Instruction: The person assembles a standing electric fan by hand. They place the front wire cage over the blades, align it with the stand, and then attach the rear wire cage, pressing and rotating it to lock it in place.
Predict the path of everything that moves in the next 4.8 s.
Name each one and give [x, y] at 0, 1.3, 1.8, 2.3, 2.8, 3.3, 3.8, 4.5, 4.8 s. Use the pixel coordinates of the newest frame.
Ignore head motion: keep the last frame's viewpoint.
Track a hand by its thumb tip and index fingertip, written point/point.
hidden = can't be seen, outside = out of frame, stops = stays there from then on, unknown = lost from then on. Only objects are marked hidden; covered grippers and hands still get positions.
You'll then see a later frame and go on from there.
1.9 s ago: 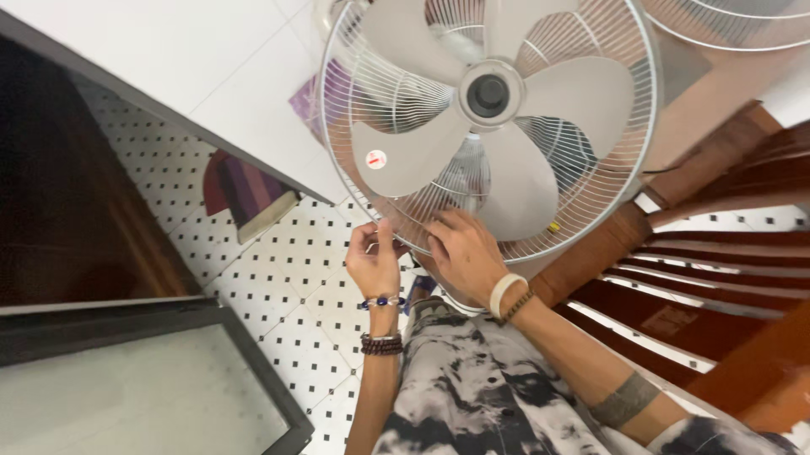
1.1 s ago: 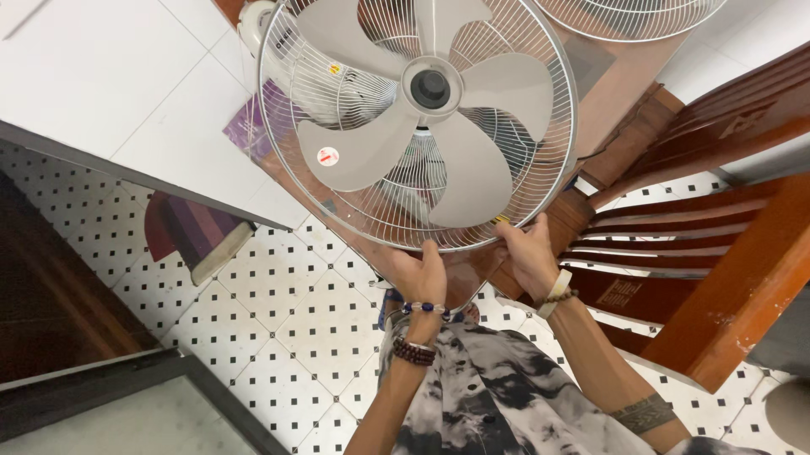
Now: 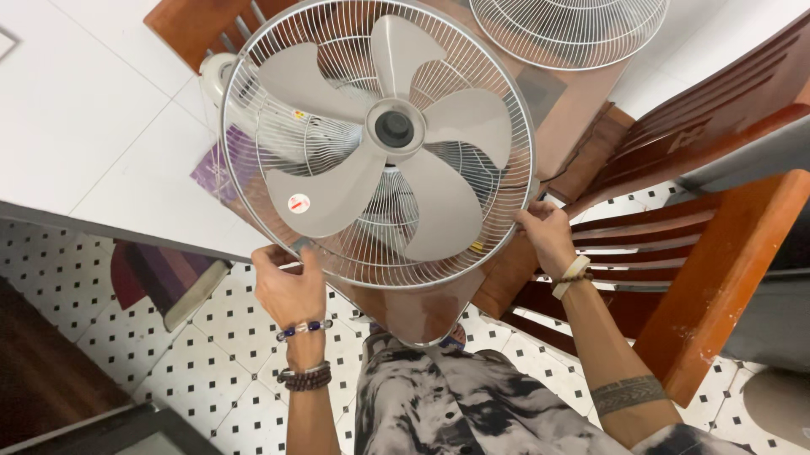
electric fan with grey blades and rear cage: [394, 131] [428, 155] [419, 142] [417, 134] [416, 129] [422, 126] [412, 134] [410, 147] [412, 139]
left hand: [304, 246]/[283, 252] [471, 271]/[476, 264] [466, 261]/[478, 241] [460, 272]/[465, 263] [461, 272]/[459, 266] [455, 278]/[457, 261] [446, 284]/[450, 274] [271, 167]/[250, 160] [312, 224]/[281, 210]
right hand: [515, 210]/[521, 206] [485, 261]/[493, 261] [486, 244]/[479, 256] [479, 255]/[484, 270] [476, 247]/[477, 261] [472, 259]/[469, 280] [467, 265]/[467, 282] [514, 220]/[521, 228] [506, 223]/[507, 226]

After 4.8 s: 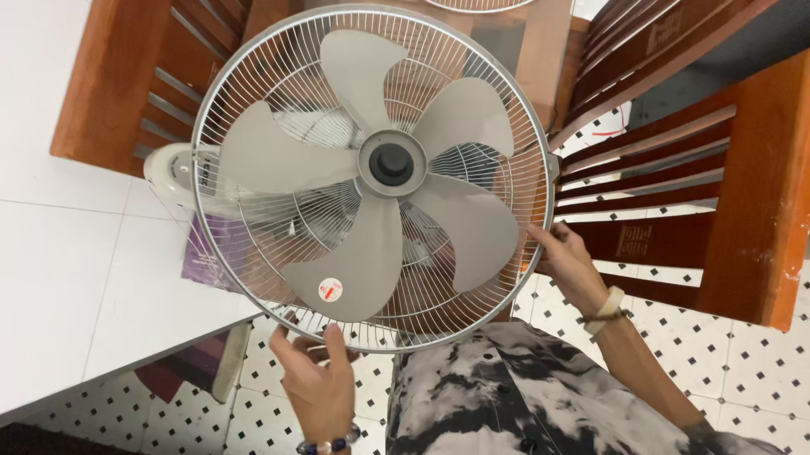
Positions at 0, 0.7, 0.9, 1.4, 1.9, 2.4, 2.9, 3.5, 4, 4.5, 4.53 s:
domed wire fan cage with SENKO badge: [481, 4] [481, 4] [481, 4] [481, 4] outside outside outside outside outside [557, 24] [550, 31]
electric fan with grey blades and rear cage: [391, 166] [394, 168] [397, 167] [404, 176] stops
left hand: [335, 330]/[295, 326] [418, 338]/[412, 335] [420, 337]/[411, 338] [412, 288]/[394, 272] outside [508, 13]/outside [505, 32]/outside [484, 1]/outside outside [428, 80]/[389, 35] [415, 89]/[364, 55]
right hand: [532, 229]/[532, 228] [490, 305]/[496, 290] [493, 305]/[497, 285] [553, 209]/[570, 232] outside outside outside outside/[669, 1] [645, 54]/[639, 38] [657, 157]/[654, 138] [653, 165]/[649, 146]

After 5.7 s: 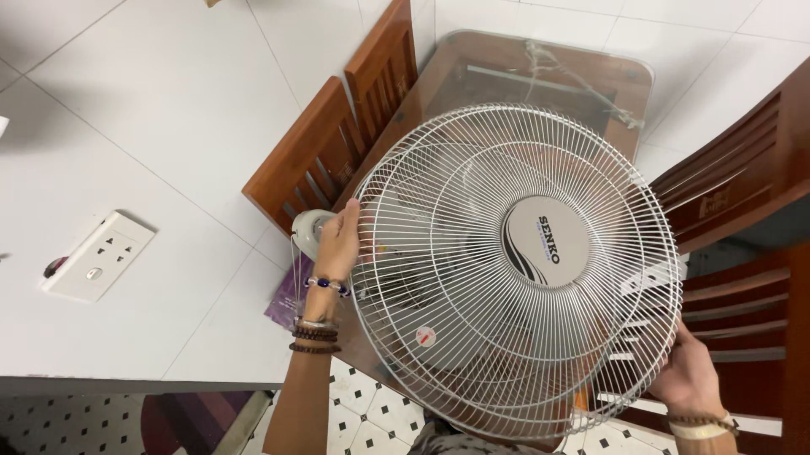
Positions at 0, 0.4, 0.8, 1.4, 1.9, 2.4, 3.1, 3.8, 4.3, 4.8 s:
domed wire fan cage with SENKO badge: [525, 259] [536, 268] [526, 262] [509, 260] [513, 271] [519, 259] [510, 259] [521, 266] [511, 270] [513, 271]
left hand: [354, 200]/[367, 225] [352, 221]/[353, 213] [354, 228]/[353, 216] [437, 243]/[420, 213] [467, 241]/[446, 213] [435, 231]/[398, 208] [423, 231]/[389, 219] [395, 248]/[376, 233] [386, 257]/[364, 247] [364, 267]/[372, 250]
right hand: [676, 320]/[653, 311] [694, 337]/[675, 329] [680, 327]/[662, 320] [665, 342]/[650, 348] [664, 357]/[641, 389] [620, 227]/[651, 234] [609, 230]/[643, 224] [626, 244]/[663, 241] [630, 249]/[653, 255] [649, 240]/[630, 250]

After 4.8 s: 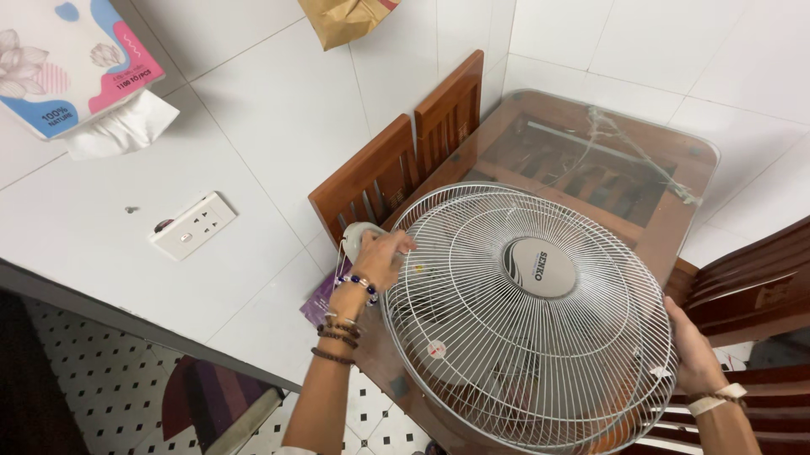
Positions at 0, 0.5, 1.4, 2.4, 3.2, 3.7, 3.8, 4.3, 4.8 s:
left hand: [400, 261]/[410, 248] [398, 249]/[394, 239] [397, 249]/[386, 251] [397, 244]/[399, 241] [402, 243]/[394, 229] [396, 240]/[399, 234] [395, 239]/[398, 235] [397, 236]/[398, 232] [396, 243]/[397, 239]
right hand: [668, 300]/[648, 307] [675, 302]/[654, 307] [672, 310]/[653, 314] [666, 313]/[650, 327] [669, 311]/[661, 329] [662, 317]/[647, 338] [662, 315]/[650, 338] [664, 319]/[650, 341] [663, 315]/[652, 331]

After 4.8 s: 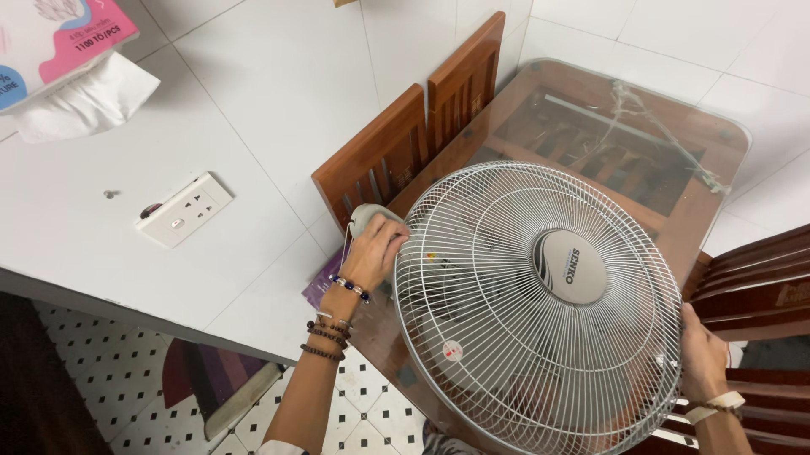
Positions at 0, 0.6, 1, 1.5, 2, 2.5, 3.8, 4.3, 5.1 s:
left hand: [404, 237]/[404, 232] [401, 243]/[403, 238] [401, 240]/[402, 235] [402, 244]/[400, 239] [397, 235]/[394, 229] [403, 236]/[393, 234] [393, 213]/[385, 213] [398, 214]/[395, 211] [394, 214]/[401, 200]
right hand: [689, 309]/[674, 324] [689, 298]/[675, 309] [687, 297]/[676, 308] [683, 295]/[668, 309] [684, 299]/[672, 308] [691, 294]/[670, 304] [680, 310]/[656, 311] [680, 331]/[658, 324] [680, 343]/[657, 332]

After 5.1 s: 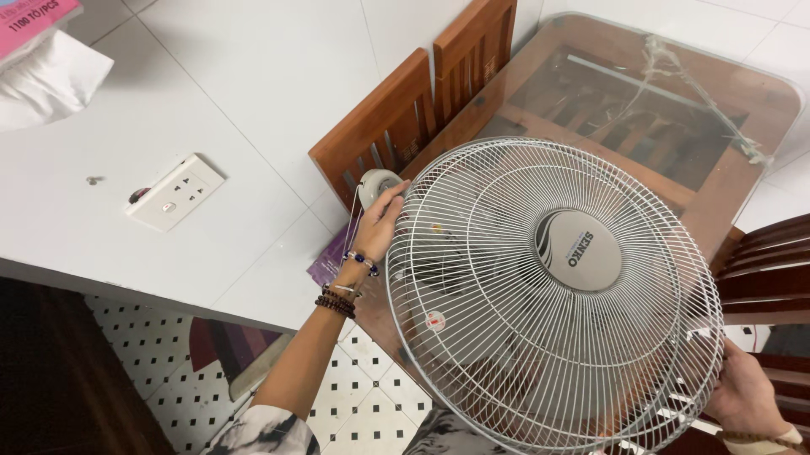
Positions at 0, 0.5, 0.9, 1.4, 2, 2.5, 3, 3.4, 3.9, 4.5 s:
domed wire fan cage with SENKO badge: [563, 276] [550, 276] [536, 268] [530, 283] [540, 284] [543, 286] [543, 285] [532, 279] [513, 259] [507, 228]
left hand: [401, 199]/[409, 183] [426, 209]/[397, 185] [428, 205]/[417, 178] [405, 254]/[377, 226] [417, 256]/[377, 229] [422, 252]/[395, 230] [433, 239]/[399, 213] [427, 233]/[395, 209] [600, 321]/[606, 283] [682, 266]/[686, 255]
right hand: [716, 337]/[690, 324] [698, 321]/[677, 342] [661, 294]/[685, 302] [616, 256]/[640, 238] [649, 237]/[643, 233] [666, 252]/[657, 239] [657, 261]/[656, 242] [670, 266]/[655, 258] [676, 270]/[646, 265] [671, 294]/[640, 300]

